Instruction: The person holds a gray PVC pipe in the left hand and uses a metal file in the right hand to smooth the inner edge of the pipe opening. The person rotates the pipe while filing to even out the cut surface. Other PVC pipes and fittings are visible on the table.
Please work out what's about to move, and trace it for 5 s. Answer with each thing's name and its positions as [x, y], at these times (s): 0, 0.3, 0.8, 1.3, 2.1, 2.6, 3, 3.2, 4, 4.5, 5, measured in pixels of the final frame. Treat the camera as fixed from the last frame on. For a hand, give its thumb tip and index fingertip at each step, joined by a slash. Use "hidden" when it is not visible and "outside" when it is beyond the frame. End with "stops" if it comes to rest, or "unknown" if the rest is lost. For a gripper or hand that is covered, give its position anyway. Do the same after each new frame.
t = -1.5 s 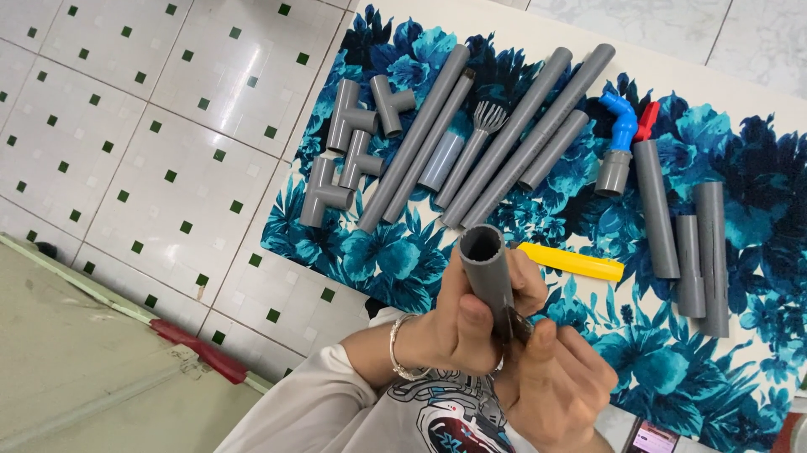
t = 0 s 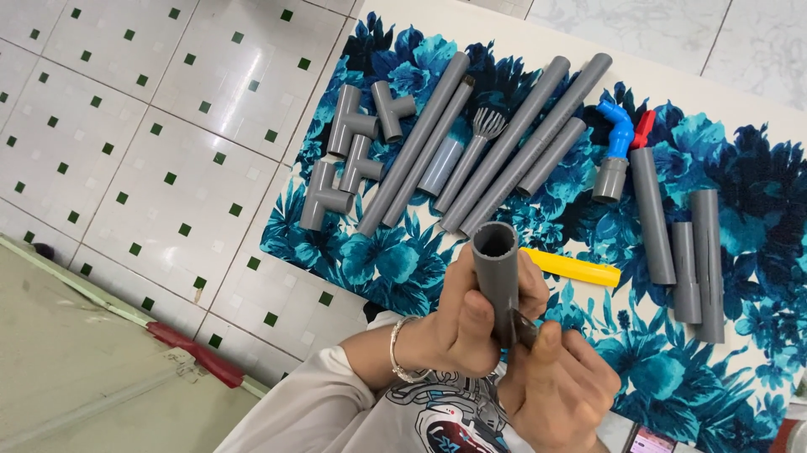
short gray PVC pipe: [499, 281] [499, 273] [491, 270] [474, 309] [502, 333] [501, 344] [505, 359] [512, 343] [500, 299] [508, 292] [512, 294]
flat metal file blade: [525, 332] [544, 335] [531, 317] [529, 329] [559, 308] [561, 321] [554, 333] [556, 337] [532, 336] [533, 320] [536, 329]
left hand: [488, 305]/[526, 292] [481, 289]/[535, 231] [469, 277]/[513, 231] [450, 304]/[463, 227] [477, 308]/[493, 173] [474, 324]/[493, 183] [478, 345]/[533, 241] [494, 338]/[529, 243] [485, 302]/[490, 243] [490, 292]/[498, 238] [492, 295]/[500, 242]
right hand: [516, 340]/[552, 320] [528, 342]/[559, 344] [527, 333]/[560, 303] [531, 332]/[566, 310] [542, 323]/[593, 285] [541, 336]/[590, 301] [540, 335]/[586, 318] [545, 340]/[593, 321] [520, 342]/[565, 331] [524, 332]/[562, 312] [530, 337]/[567, 318]

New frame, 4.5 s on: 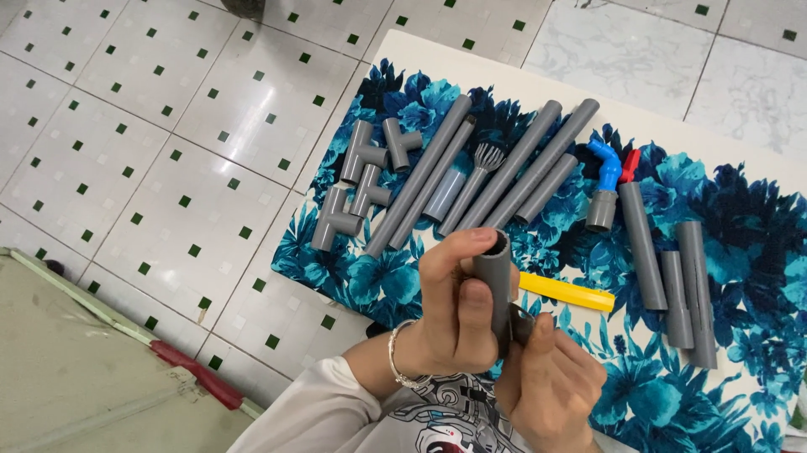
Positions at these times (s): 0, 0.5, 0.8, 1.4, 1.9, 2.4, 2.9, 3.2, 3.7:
flat metal file blade: [521, 326] [523, 334] [525, 335] [523, 340] [520, 343] [522, 345] [521, 346] [523, 347] [528, 338]
left hand: [481, 289]/[488, 246] [483, 292]/[490, 250] [487, 292]/[491, 250] [486, 295]/[490, 252] [475, 302]/[478, 264] [486, 297]/[492, 263] [482, 307]/[486, 271] [485, 312]/[487, 276] [490, 287]/[500, 252]
right hand: [514, 339]/[544, 317] [519, 344]/[548, 322] [522, 345]/[549, 323] [518, 349]/[548, 327] [512, 351]/[542, 332] [518, 353]/[547, 337] [520, 353]/[547, 337] [521, 352]/[551, 340] [530, 353]/[555, 329]

